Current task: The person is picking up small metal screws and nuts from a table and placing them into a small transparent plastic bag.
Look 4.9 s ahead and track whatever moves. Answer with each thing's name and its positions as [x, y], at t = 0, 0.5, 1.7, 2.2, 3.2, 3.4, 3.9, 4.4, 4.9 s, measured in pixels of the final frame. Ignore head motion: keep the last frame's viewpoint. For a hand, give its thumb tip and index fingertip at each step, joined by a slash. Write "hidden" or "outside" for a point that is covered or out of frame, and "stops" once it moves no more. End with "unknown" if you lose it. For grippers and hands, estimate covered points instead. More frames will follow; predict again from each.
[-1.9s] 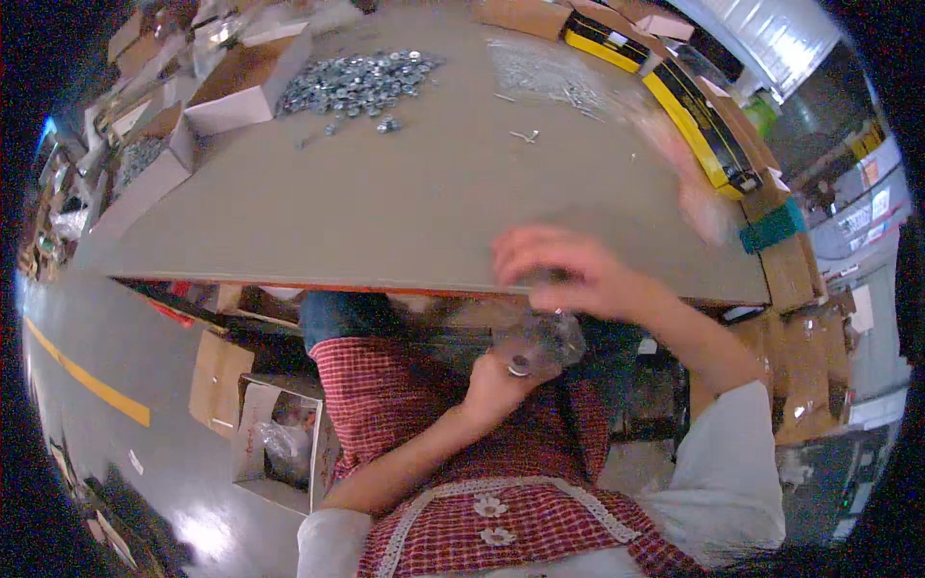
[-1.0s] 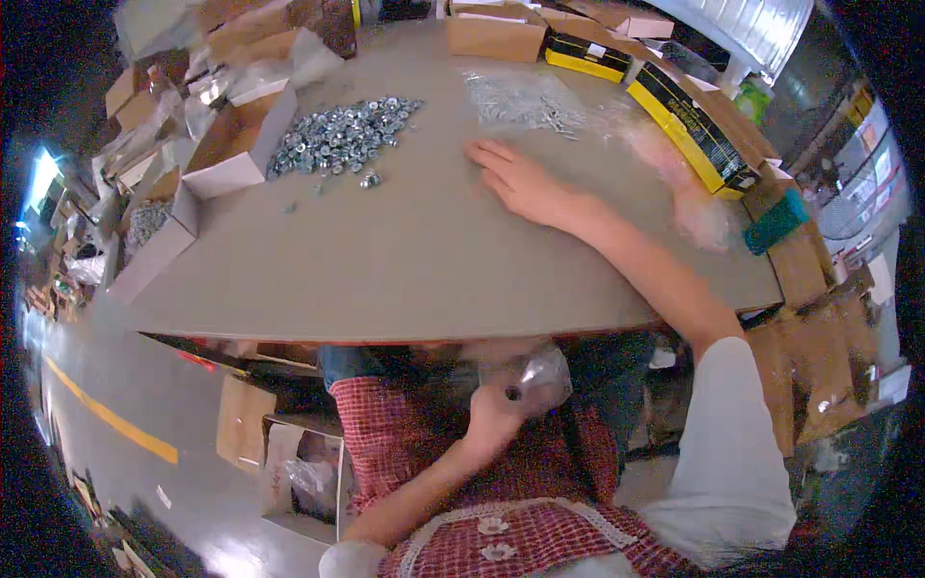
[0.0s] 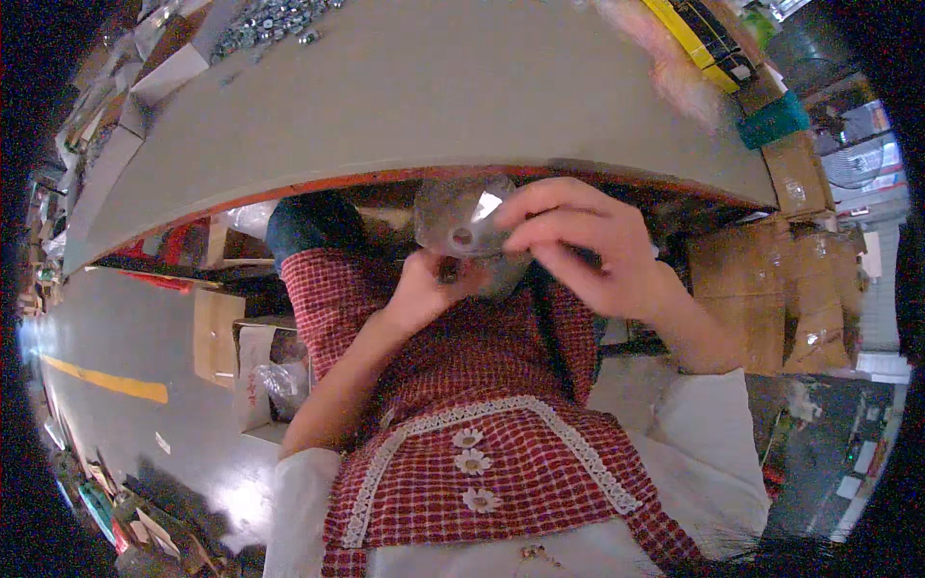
small clear zip bag: [454, 272] [455, 263] [812, 260] hidden hidden hidden hidden hidden hidden
small clear zip bag: hidden hidden hidden hidden [644, 140] [641, 151] [550, 229] [517, 230] [522, 210]
stack of clear zip bags with red strips: [687, 90] [687, 90] [687, 90] [659, 90] [626, 83] stops
left hand: [478, 277]/[470, 253] [453, 290]/[452, 255] [498, 121]/[501, 112] [489, 135]/[494, 130] [600, 172]/[603, 94] [616, 178]/[621, 101] [532, 207]/[541, 195] [496, 202]/[490, 180] [504, 235]/[500, 224]
right hand: [537, 248]/[520, 244] [494, 275]/[494, 255] [778, 234]/[780, 219] [630, 144]/[633, 113] [659, 187]/[667, 165] [662, 185]/[670, 171] [590, 218]/[591, 201] [532, 259]/[550, 252] [511, 262]/[534, 242]

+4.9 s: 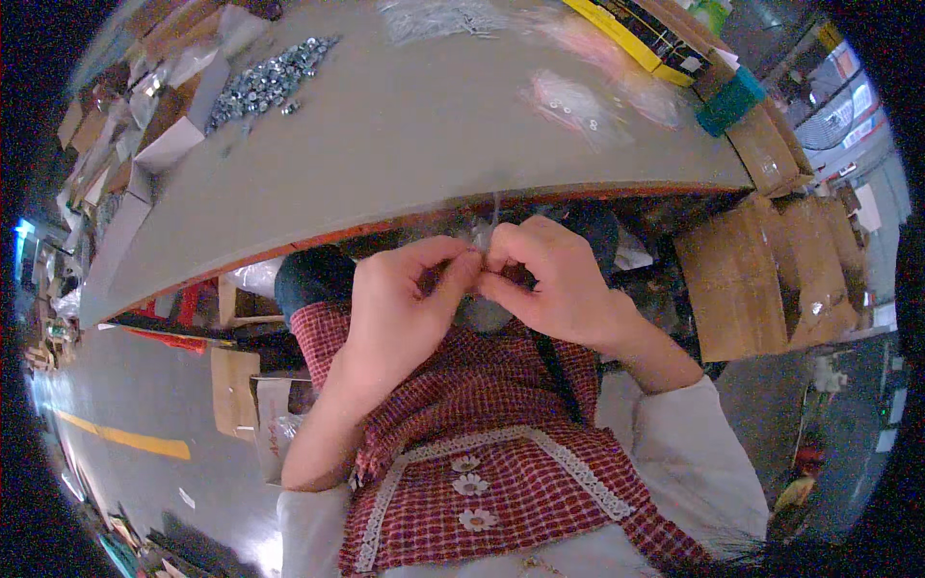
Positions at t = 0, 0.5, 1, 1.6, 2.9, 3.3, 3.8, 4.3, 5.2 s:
small clear zip bag: [483, 240] [481, 238] [483, 244] [478, 279] [492, 276] [492, 280] [456, 252] [411, 191] [389, 329]
few silver nuts: [289, 107] [289, 107] [289, 107] [289, 107] [289, 107] [289, 107] [289, 107] [289, 107] [329, 123]
left hand: [469, 263]/[466, 255] [461, 255]/[459, 251] [488, 259]/[474, 268] [474, 264]/[482, 260] [478, 276]/[471, 269] [475, 286]/[459, 279] [404, 223]/[414, 217] [354, 179]/[355, 179] [395, 313]/[386, 310]
right hand: [482, 287]/[499, 266] [490, 290]/[492, 252] [490, 288]/[494, 253] [501, 278]/[494, 259] [509, 273]/[513, 256] [503, 275]/[509, 255] [504, 289]/[500, 272] [473, 239]/[442, 205] [320, 126]/[303, 120]

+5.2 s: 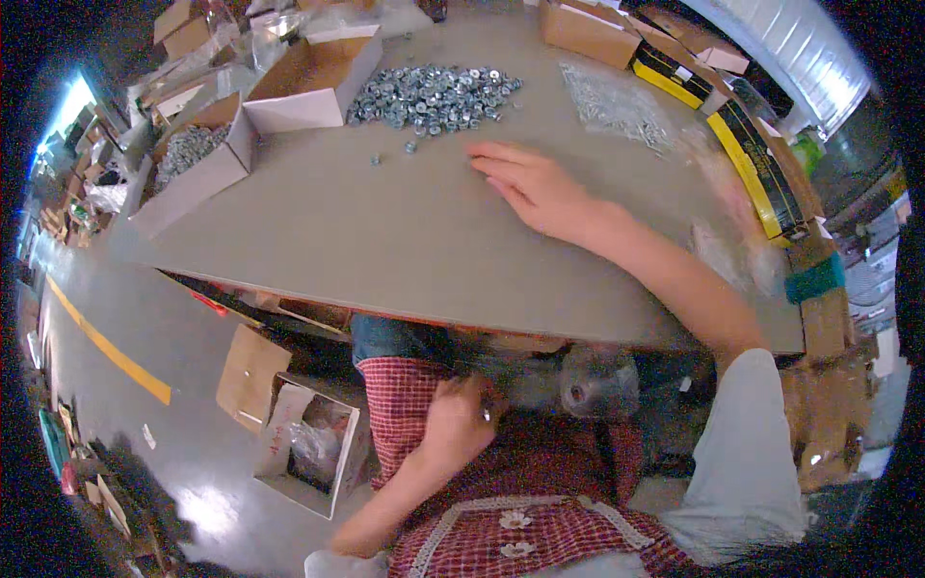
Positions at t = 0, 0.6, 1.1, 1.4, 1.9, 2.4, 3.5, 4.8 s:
small clear zip bag: [488, 412] hidden hidden hidden hidden hidden hidden [599, 430]
few silver nuts: [528, 200] [559, 234] hidden hidden hidden hidden hidden hidden
few silver screws: hidden hidden hidden hidden [635, 153] [650, 194] [619, 298] hidden
left hand: [499, 399]/[492, 393] [592, 401]/[578, 379] [598, 399]/[578, 373] [597, 401]/[575, 369] [599, 399]/[580, 378] [597, 405]/[578, 383] [594, 398]/[581, 363] [585, 444]/[589, 419]
right hand: [496, 184]/[478, 167] [574, 231]/[553, 239] [605, 198]/[610, 179] [604, 126]/[634, 113] [601, 206]/[621, 165] [657, 210]/[651, 175] [640, 301]/[624, 290] [627, 439]/[631, 428]

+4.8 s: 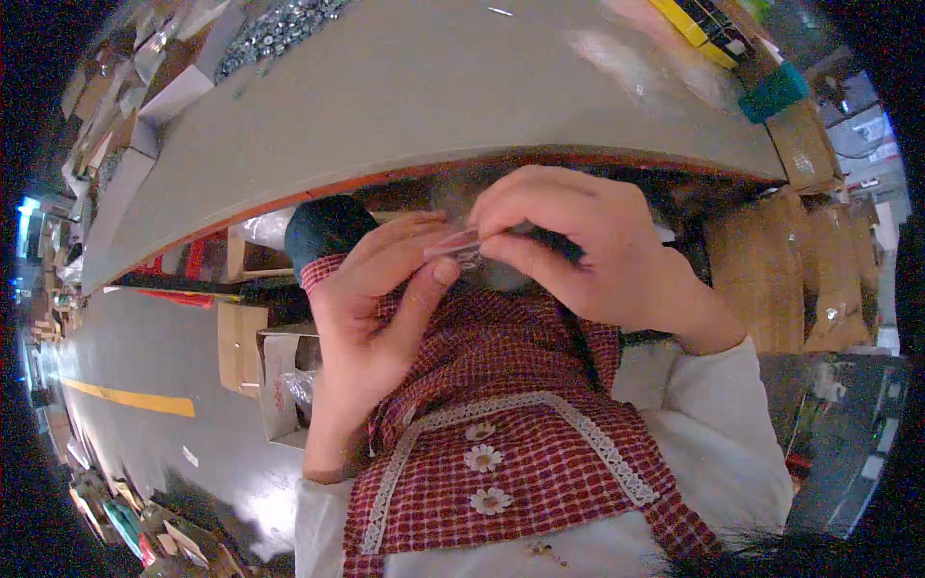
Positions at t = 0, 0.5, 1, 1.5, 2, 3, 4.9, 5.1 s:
small clear zip bag: [460, 251] [553, 251] [723, 225] hidden hidden hidden hidden hidden
small clear zip bag: hidden hidden hidden hidden [562, 235] [532, 244] [559, 226] [528, 210]
left hand: [456, 275]/[453, 244] [516, 246]/[521, 235] [637, 162]/[647, 133] [606, 180]/[633, 158] [547, 219]/[547, 208] [529, 247]/[516, 241] [502, 189]/[510, 183] [462, 145]/[487, 147]
right hand: [496, 254]/[499, 239] [570, 254]/[568, 226] [757, 229]/[750, 223] [658, 193]/[667, 166] [589, 224]/[592, 210] [529, 272]/[547, 254] [588, 272]/[576, 261] [591, 248]/[574, 223]

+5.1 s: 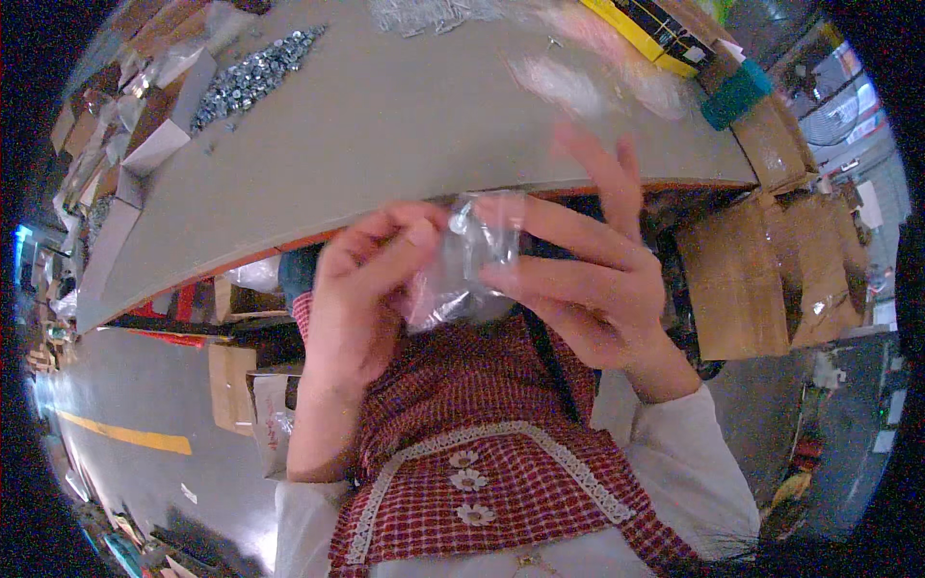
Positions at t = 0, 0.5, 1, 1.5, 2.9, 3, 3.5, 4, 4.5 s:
small clear zip bag: [462, 263] [394, 245] [377, 308] hidden hidden hidden hidden hidden hidden
few silver screws: hidden hidden [451, 34] [438, 63] [427, 266] [457, 267] hidden hidden hidden
few silver nuts: hidden hidden hidden hidden hidden hidden [264, 95] [336, 96] [369, 158]
left hand: [398, 208]/[426, 204] [372, 226]/[353, 179] [394, 302]/[375, 299] [492, 294]/[472, 268] [489, 288]/[472, 266] [493, 277]/[476, 264] [496, 282]/[473, 270] [498, 281]/[475, 279] [494, 279]/[471, 266]
right hand: [526, 292]/[503, 273] [434, 275]/[404, 251] [462, 39]/[452, 29] [452, 70]/[431, 53] [446, 209]/[429, 206] [387, 186]/[376, 173] [255, 162]/[253, 113] [341, 79]/[336, 62] [391, 199]/[357, 174]

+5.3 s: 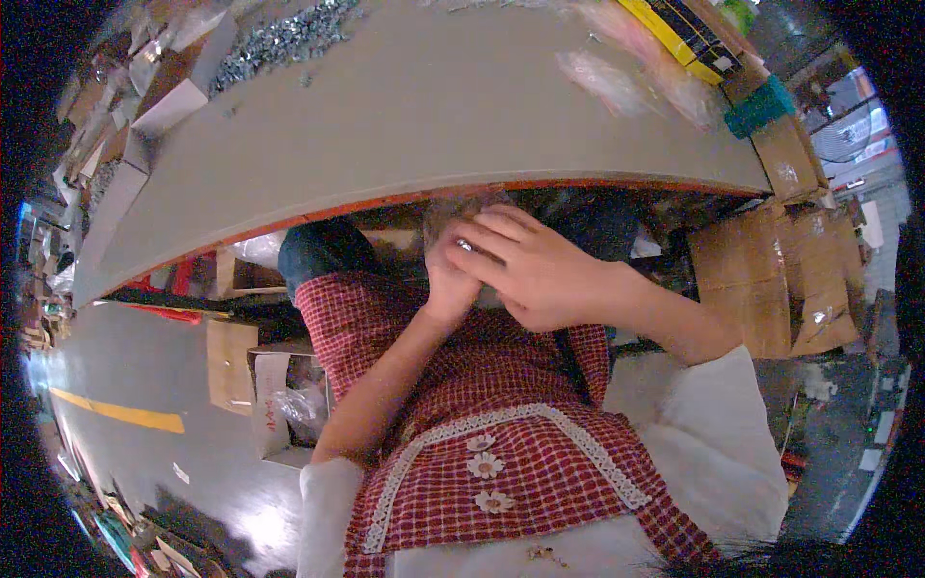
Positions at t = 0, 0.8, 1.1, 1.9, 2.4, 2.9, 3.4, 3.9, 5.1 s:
small clear zip bag: hidden hidden [459, 285] [448, 274] [522, 268] [730, 219] hidden hidden hidden
small clear zip bag: hidden hidden hidden hidden hidden hidden [662, 144] [587, 209] [550, 259]
left hand: [490, 249]/[479, 227] [495, 251]/[480, 227] [470, 302]/[464, 265] [410, 258]/[411, 256] [496, 265]/[496, 257] [607, 160]/[610, 135] [644, 182]/[665, 154] [567, 196]/[583, 176] [547, 264]/[534, 252]
right hand: [504, 289]/[458, 250] [507, 273]/[461, 235] [507, 276]/[465, 246] [487, 265]/[490, 246] [540, 279]/[543, 255] [754, 237]/[751, 232] [705, 215]/[716, 196] [598, 213]/[601, 191] [545, 290]/[560, 271]

